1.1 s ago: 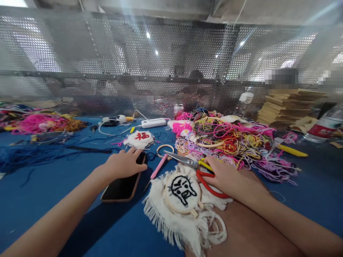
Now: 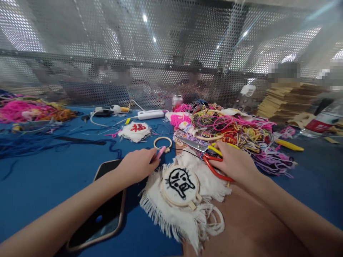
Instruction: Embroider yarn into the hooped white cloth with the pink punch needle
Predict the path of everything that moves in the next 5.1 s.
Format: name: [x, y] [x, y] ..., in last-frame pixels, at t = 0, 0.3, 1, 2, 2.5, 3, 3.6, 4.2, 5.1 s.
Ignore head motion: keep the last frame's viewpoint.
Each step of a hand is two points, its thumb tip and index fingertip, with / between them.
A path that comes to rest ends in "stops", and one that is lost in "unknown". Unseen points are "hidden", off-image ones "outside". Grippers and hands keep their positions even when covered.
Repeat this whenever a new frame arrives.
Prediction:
pink punch needle: [160, 153] [160, 145] [162, 151] [163, 153] [165, 155] [171, 146] [208, 133] [198, 142] [199, 144]
scissors with red and yellow handles: [206, 151] [207, 150] [210, 145] [214, 144] [215, 143] [232, 149] stops
left hand: [161, 159]/[152, 163] [161, 151]/[152, 159] [169, 152]/[161, 160] [170, 154]/[163, 163] [170, 154]/[169, 163] [175, 149]/[170, 157] [176, 161]/[168, 163] [179, 164]/[171, 166] [179, 168]/[170, 170]
right hand: [210, 158]/[216, 152] [211, 157]/[217, 151] [216, 151]/[220, 144] [228, 150]/[222, 141] [221, 141]/[222, 139] [201, 140]/[187, 154] [208, 124]/[205, 136] [195, 136]/[196, 147] [195, 140]/[195, 150]

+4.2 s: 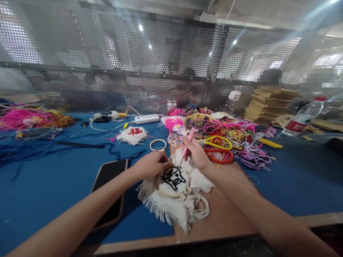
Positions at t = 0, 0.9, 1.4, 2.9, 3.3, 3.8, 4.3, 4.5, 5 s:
pink punch needle: [188, 143] [188, 144] [193, 148] [207, 144] [204, 146] [203, 148] [197, 148] [196, 148] [189, 165]
hooped white cloth with black design: [174, 180] [175, 182] [178, 182] [179, 172] [179, 172] [179, 171] [178, 171] [178, 171] [181, 171]
left hand: [173, 163]/[166, 164] [173, 166]/[164, 168] [178, 163]/[171, 172] [178, 155]/[180, 159] [178, 155]/[179, 159] [178, 154]/[179, 159] [178, 153]/[179, 159] [178, 153]/[178, 159] [178, 154]/[177, 163]
right hand: [184, 137]/[186, 147] [184, 141]/[185, 149] [187, 144]/[191, 153] [190, 151]/[189, 154] [188, 153]/[188, 155] [187, 154]/[186, 157] [184, 156]/[184, 156] [183, 156]/[184, 156] [184, 161]/[181, 164]

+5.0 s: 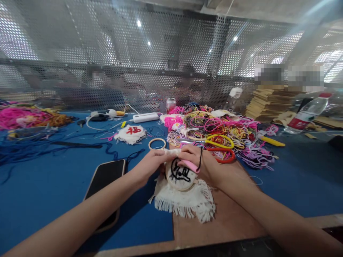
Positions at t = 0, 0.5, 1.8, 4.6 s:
pink punch needle: [189, 166] [195, 146] [201, 142] [195, 145]
left hand: [178, 154]/[177, 164] [178, 155]/[178, 163] [179, 157]/[176, 164] [182, 160]/[180, 166]
right hand: [184, 161]/[181, 165] [184, 156]/[183, 156] [188, 153]/[188, 153] [185, 157]/[185, 158]

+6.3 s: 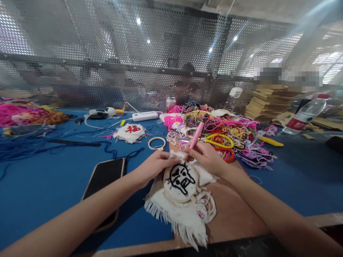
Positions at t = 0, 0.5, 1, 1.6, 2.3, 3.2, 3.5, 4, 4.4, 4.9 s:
pink punch needle: [196, 136] [195, 137] [210, 134] [208, 137] [200, 140] [197, 157] [195, 146] [202, 137] [204, 136] [195, 146]
hooped white cloth with black design: hidden [180, 182] [183, 176] [186, 164] [186, 165] stops
right hand: [185, 149]/[187, 154] [185, 150]/[186, 155] [195, 144]/[193, 148] [192, 145]/[191, 147] [188, 148]/[189, 151] [186, 157]/[188, 159] [185, 153]/[187, 154] [189, 147]/[192, 149] [190, 145]/[193, 147] [184, 154]/[188, 152]

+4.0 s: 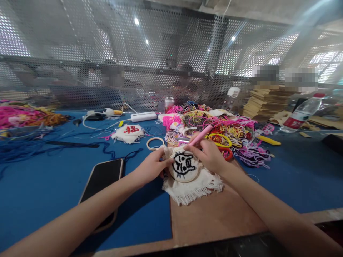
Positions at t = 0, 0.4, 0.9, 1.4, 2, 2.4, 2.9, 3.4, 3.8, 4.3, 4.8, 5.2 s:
pink punch needle: [199, 136] [202, 136] [193, 146] [196, 139] [204, 133] [202, 133] [202, 132] [199, 136] [199, 136] [192, 142] [190, 150] [192, 148]
right hand: [187, 147]/[190, 148] [188, 145]/[190, 147] [182, 154]/[186, 152] [184, 150]/[187, 151] [189, 144]/[191, 145] [189, 146]/[191, 146] [189, 145]/[191, 144] [186, 148]/[190, 148] [186, 148]/[190, 147] [183, 153]/[186, 152] [182, 160]/[186, 158] [182, 158]/[186, 157]

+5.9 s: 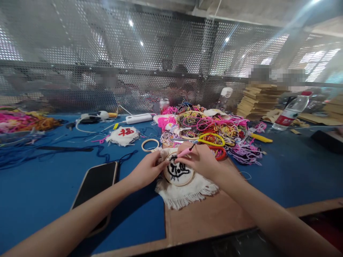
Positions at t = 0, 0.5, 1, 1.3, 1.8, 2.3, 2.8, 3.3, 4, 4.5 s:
pink punch needle: [184, 153] [185, 158] [191, 135] [194, 133] [196, 132] [190, 132] [184, 134] [192, 129] [196, 135] [203, 130]
hooped white cloth with black design: [178, 170] [178, 169] [178, 167] [178, 167] [178, 167] [178, 167] [178, 167] [170, 171] stops
left hand: [171, 160]/[165, 164] [170, 160]/[163, 163] [168, 159]/[160, 163] [168, 159]/[161, 163] [169, 159]/[161, 163] [169, 158]/[162, 163] [169, 159]/[160, 163] [162, 155]/[158, 155] [166, 155]/[165, 158] [166, 154]/[164, 158]
right hand: [175, 159]/[181, 159] [175, 160]/[181, 161] [180, 146]/[182, 147] [183, 144]/[184, 145] [184, 142]/[183, 143] [184, 142]/[184, 149] [184, 145]/[185, 155] [186, 136]/[188, 144] [182, 139]/[182, 145] [189, 134]/[187, 137]

